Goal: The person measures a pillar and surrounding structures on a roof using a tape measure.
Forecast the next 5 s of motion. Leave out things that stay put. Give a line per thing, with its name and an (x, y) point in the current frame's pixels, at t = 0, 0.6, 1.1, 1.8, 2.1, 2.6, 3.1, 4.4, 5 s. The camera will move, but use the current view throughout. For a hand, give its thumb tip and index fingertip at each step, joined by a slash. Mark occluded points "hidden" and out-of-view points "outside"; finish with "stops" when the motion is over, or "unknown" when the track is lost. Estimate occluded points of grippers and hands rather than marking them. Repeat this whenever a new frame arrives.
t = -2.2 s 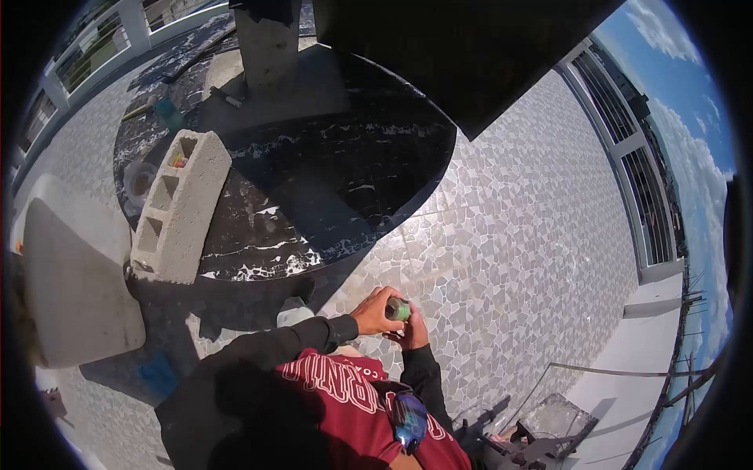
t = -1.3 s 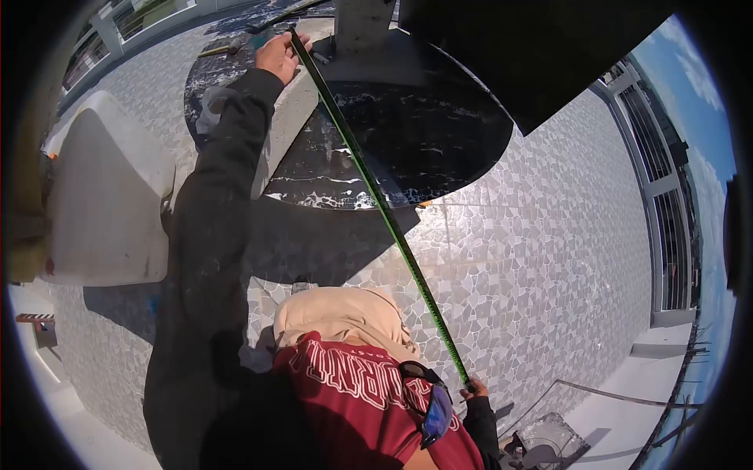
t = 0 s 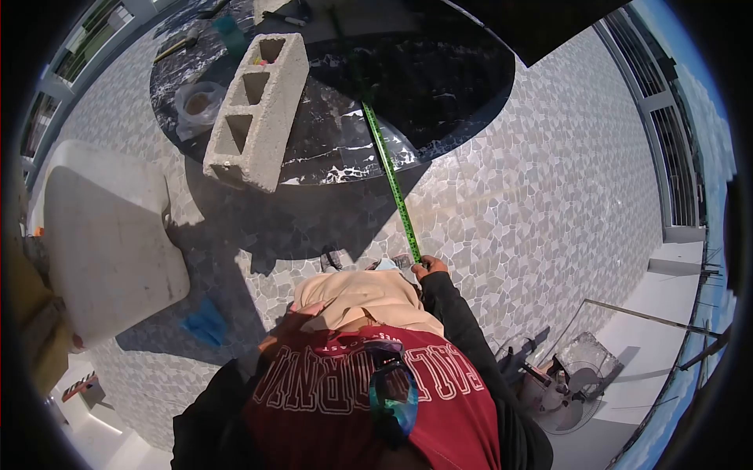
green tape measure: (421, 264) (415, 265) (416, 266) (415, 262) (418, 259) (418, 259) (419, 259) (125, 193) (93, 144)
left hand: (324, 317)/(329, 304) (301, 320)/(306, 310) (291, 324)/(295, 314) (272, 316)/(276, 307) (267, 307)/(269, 297) (272, 295)/(274, 286) (272, 296)/(275, 287) (119, 187)/(129, 185) (95, 137)/(97, 137)
right hand: (415, 268)/(421, 261) (408, 267)/(416, 260) (409, 267)/(419, 260) (409, 260)/(420, 253) (410, 256)/(420, 250) (412, 259)/(420, 250) (412, 258)/(421, 250) (120, 187)/(128, 189) (100, 122)/(107, 122)

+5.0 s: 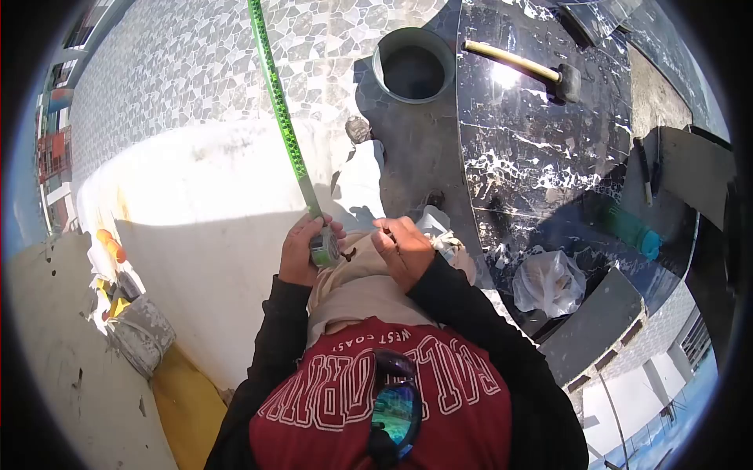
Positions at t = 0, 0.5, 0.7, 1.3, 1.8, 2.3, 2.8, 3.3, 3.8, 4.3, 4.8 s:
green tape measure: (325, 248) (210, 112) (202, 64) outside hidden hidden hidden hidden hidden hidden hidden
left hand: (318, 221)/(327, 221) (208, 95)/(215, 95) (199, 53)/(207, 51) outside unknown
right hand: (378, 239)/(382, 223) (247, 69)/(246, 60) (235, 9)/(232, 6) unknown

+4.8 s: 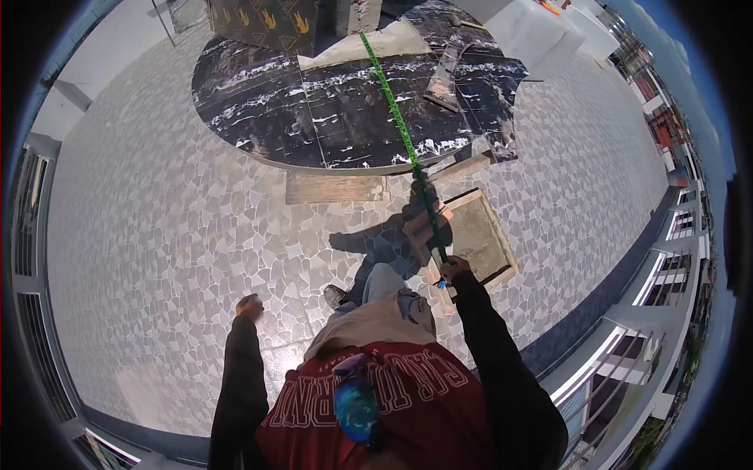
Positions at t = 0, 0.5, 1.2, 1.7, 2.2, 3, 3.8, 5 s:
green tape measure: (447, 268) (450, 255) (457, 251) stops
left hand: (255, 296)/(257, 294) (266, 303)/(268, 304) (311, 223)/(311, 225) (312, 213)/(312, 216) (305, 225)/(307, 227) (340, 237)/(340, 239) (340, 220)/(340, 219) (336, 217)/(337, 219)
right hand: (441, 267)/(444, 261) (445, 255)/(447, 251) (451, 253)/(455, 247) stops

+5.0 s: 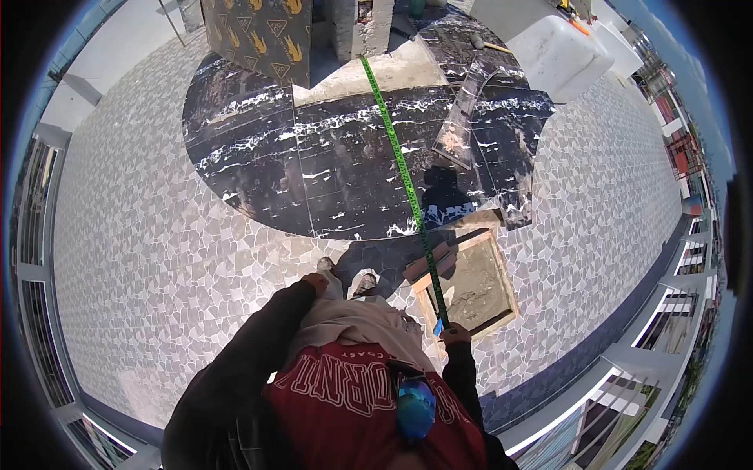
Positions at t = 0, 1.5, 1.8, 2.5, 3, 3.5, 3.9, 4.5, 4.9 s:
left hand: (325, 285)/(327, 284) (387, 255)/(389, 254) (401, 238)/(420, 223) (400, 233)/(415, 221) (397, 232)/(415, 220) (398, 232)/(415, 219) (397, 233)/(418, 219) (396, 234)/(418, 220) (397, 230)/(416, 213)

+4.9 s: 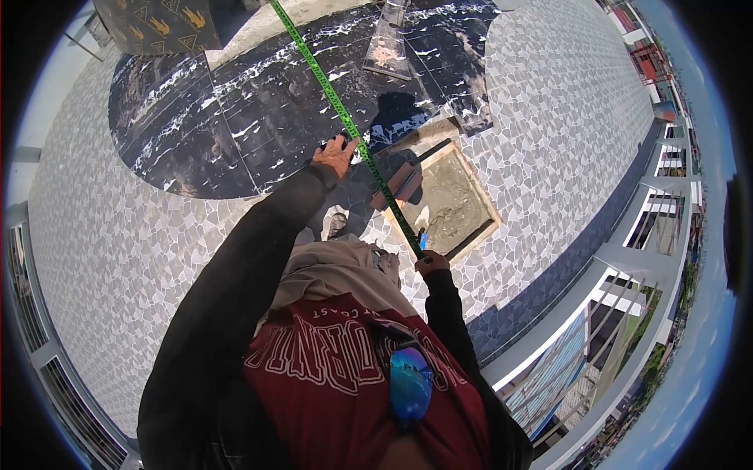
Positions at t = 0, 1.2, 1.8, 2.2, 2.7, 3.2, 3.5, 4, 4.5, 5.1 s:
green tape measure: (425, 260) (421, 265) (266, 270) (124, 229) (60, 215) (57, 118) (75, 69) (116, 8) outside outside
left hand: (341, 161)/(358, 138) (241, 269)/(242, 264) (184, 301)/(185, 293) (106, 250)/(108, 241) (60, 213)/(60, 215) (60, 110)/(59, 111) (79, 61)/(81, 62) (116, 6)/(116, 9) outside outside
right hand: (416, 263)/(423, 253) (410, 273)/(414, 261) (259, 279)/(263, 262) (124, 237)/(122, 230) (58, 221)/(63, 213) (71, 103)/(73, 103) (84, 62)/(87, 63) (122, 2)/(120, 8) outside outside

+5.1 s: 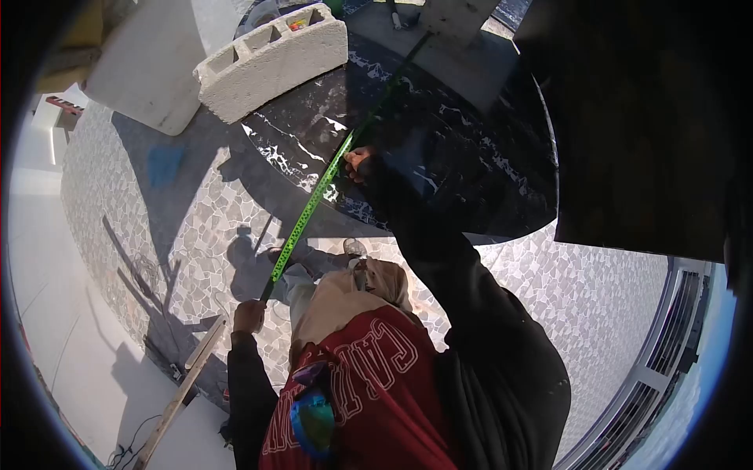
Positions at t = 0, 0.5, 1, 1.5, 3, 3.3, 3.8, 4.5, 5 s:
green tape measure: (258, 309) (235, 268) (238, 273) (243, 273) (283, 214) (283, 213) (274, 250) (274, 352) (274, 357)
left hand: (262, 303)/(262, 311) (240, 260)/(240, 264) (245, 264)/(245, 269) (249, 269)/(246, 274) (295, 189)/(290, 203) (295, 189)/(289, 203) (285, 229)/(284, 240) (277, 342)/(279, 344) (279, 344)/(281, 348)
right hand: (345, 155)/(346, 164) (355, 234)/(354, 239) (353, 225)/(352, 223) (319, 199)/(305, 177) (392, 307)/(391, 300) (397, 310)/(395, 305) (383, 343)/(388, 335) (373, 320)/(375, 315) (297, 288)/(298, 296)

